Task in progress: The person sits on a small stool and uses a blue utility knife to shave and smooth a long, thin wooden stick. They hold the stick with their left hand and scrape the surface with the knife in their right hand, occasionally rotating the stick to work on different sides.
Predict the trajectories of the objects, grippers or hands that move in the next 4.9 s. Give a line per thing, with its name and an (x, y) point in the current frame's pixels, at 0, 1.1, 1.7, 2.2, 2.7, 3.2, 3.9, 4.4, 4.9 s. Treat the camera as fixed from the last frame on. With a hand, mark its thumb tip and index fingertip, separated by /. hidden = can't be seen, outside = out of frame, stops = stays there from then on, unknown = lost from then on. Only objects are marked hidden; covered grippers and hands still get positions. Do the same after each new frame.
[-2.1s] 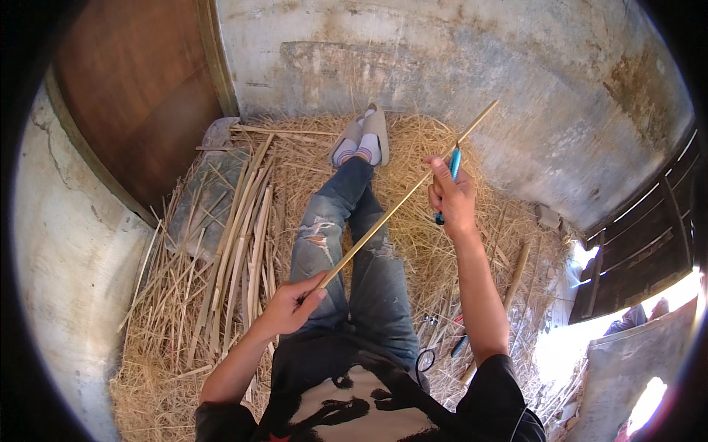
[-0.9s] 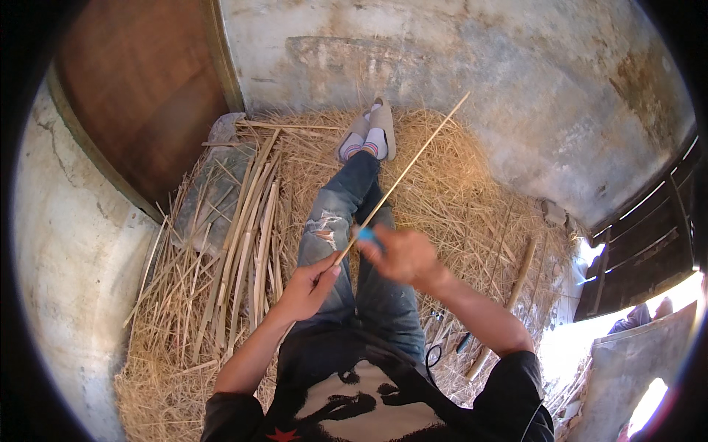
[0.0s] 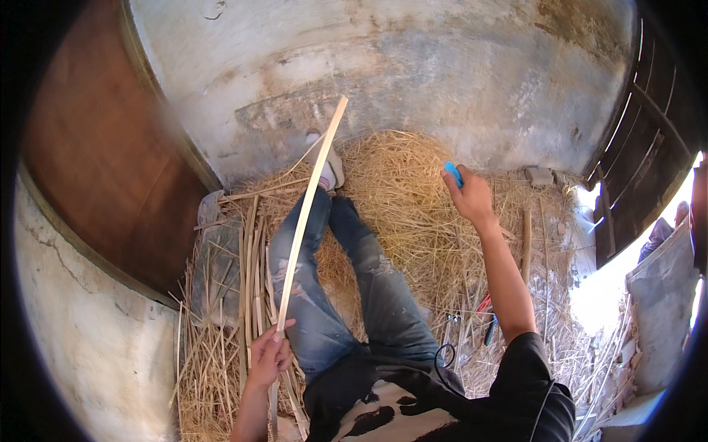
long thin wooden stick: (293, 260) (262, 232) (344, 172) (360, 174) (358, 182) (349, 184) (348, 192) (345, 187) (356, 188)
blue utility knife: (456, 179) (362, 136) (358, 154) (382, 152) (384, 165) (359, 196) (366, 184) (358, 202) (383, 180)
left hand: (278, 335)/(291, 322) (255, 310)/(272, 293) (327, 200)/(345, 197) (339, 213)/(345, 199) (341, 224)/(342, 205) (339, 223)/(339, 204) (346, 222)/(342, 202) (342, 218)/(339, 198) (341, 216)/(346, 206)
right hand: (445, 174)/(457, 182) (333, 151)/(349, 145) (337, 155)/(345, 166) (378, 150)/(382, 159) (377, 161)/(386, 169) (357, 184)/(365, 189) (359, 181)/(369, 187) (347, 202)/(358, 208) (362, 183)/(365, 185)

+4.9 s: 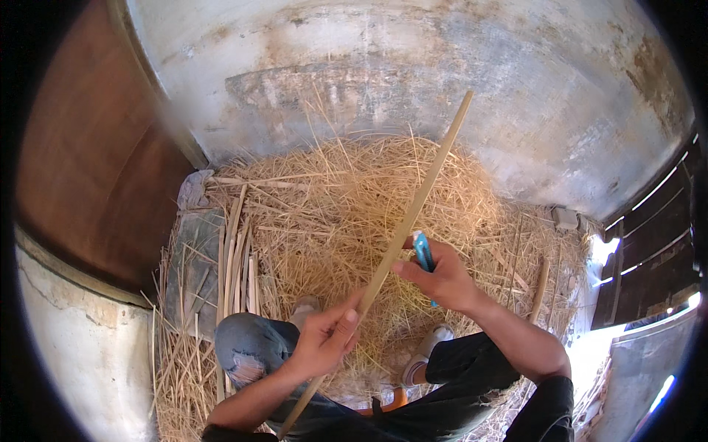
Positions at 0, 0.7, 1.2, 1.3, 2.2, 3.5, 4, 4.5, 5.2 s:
long thin wooden stick: (384, 269) (397, 263) (395, 267) (399, 269) (424, 301) (341, 324) (339, 325) (331, 315) (337, 337)
blue utility knife: (426, 263) (416, 273) (437, 255) (450, 243) (518, 211) (378, 293) (377, 311) (370, 293) (459, 222)
left hand: (357, 316)/(364, 289) (366, 331)/(367, 290) (361, 338)/(369, 306) (363, 341)/(375, 311) (366, 362)/(377, 333) (344, 313)/(355, 298) (352, 315)/(358, 310) (343, 306)/(349, 293) (349, 330)/(359, 319)
right hand: (395, 266)/(396, 260) (388, 290)/(382, 278) (404, 253)/(404, 259) (421, 233)/(421, 246) (529, 173)/(513, 188) (374, 300)/(386, 296) (364, 319)/(388, 313) (358, 302)/(384, 296) (434, 219)/(439, 236)

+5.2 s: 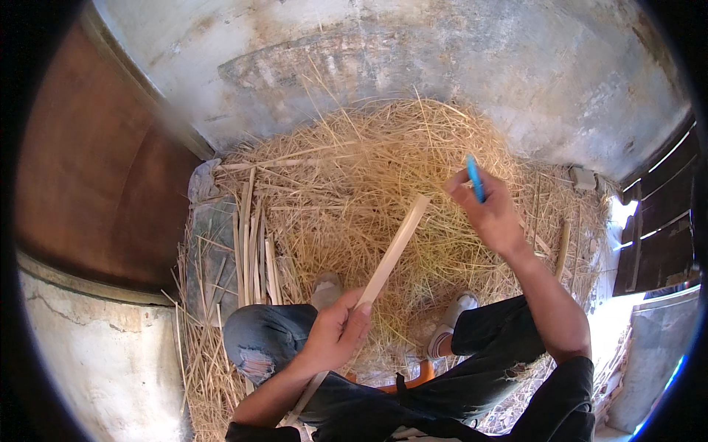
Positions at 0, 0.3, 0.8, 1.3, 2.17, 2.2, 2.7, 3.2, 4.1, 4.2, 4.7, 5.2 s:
long thin wooden stick: (356, 316) (363, 306) (357, 305) (357, 309) (349, 311) (350, 310) (359, 308) (382, 280) (372, 277) stops
blue utility knife: (477, 185) (437, 208) (412, 246) (440, 225) (459, 188) (454, 194) (419, 232) (456, 178) (440, 191) (418, 223) (438, 195) (426, 211)
left hand: (367, 308)/(378, 295) (373, 304)/(381, 290) (367, 301)/(371, 283) (365, 308)/(372, 291) (361, 307)/(367, 294) (362, 307)/(368, 294) (369, 302)/(376, 286) (372, 312)/(377, 286) (364, 305)/(367, 278) stops
right hand: (449, 182)/(457, 200) (407, 217)/(418, 232) (394, 254)/(418, 252) (425, 227)/(447, 235) (444, 187)/(459, 209) (440, 191)/(455, 211) (389, 249)/(403, 253) (439, 181)/(438, 190) (426, 192)/(438, 207) (411, 213)/(427, 224) (428, 187)/(440, 205) (417, 202)/(432, 216)

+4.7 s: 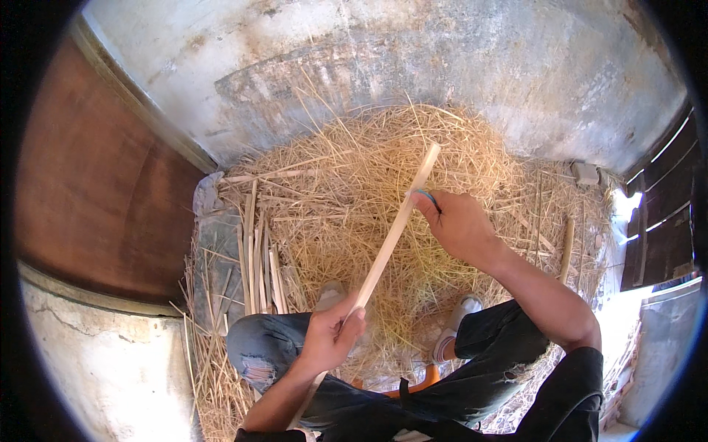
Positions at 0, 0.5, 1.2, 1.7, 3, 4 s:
long thin wooden stick: (368, 287) (369, 283) (365, 282) (369, 281) (362, 295) (362, 306)
blue utility knife: (430, 200) (419, 217) (414, 221) (430, 199) (389, 293) (394, 293)
left hand: (362, 315)/(364, 291) (361, 313)/(364, 288) (360, 309)/(363, 284) (362, 307)/(367, 284) (373, 295)/(373, 282) (375, 304)/(378, 280)
right hand: (419, 194)/(433, 210) (408, 209)/(426, 221) (404, 216)/(414, 226) (412, 207)/(418, 225) (380, 302)/(394, 314) (389, 298)/(392, 309)

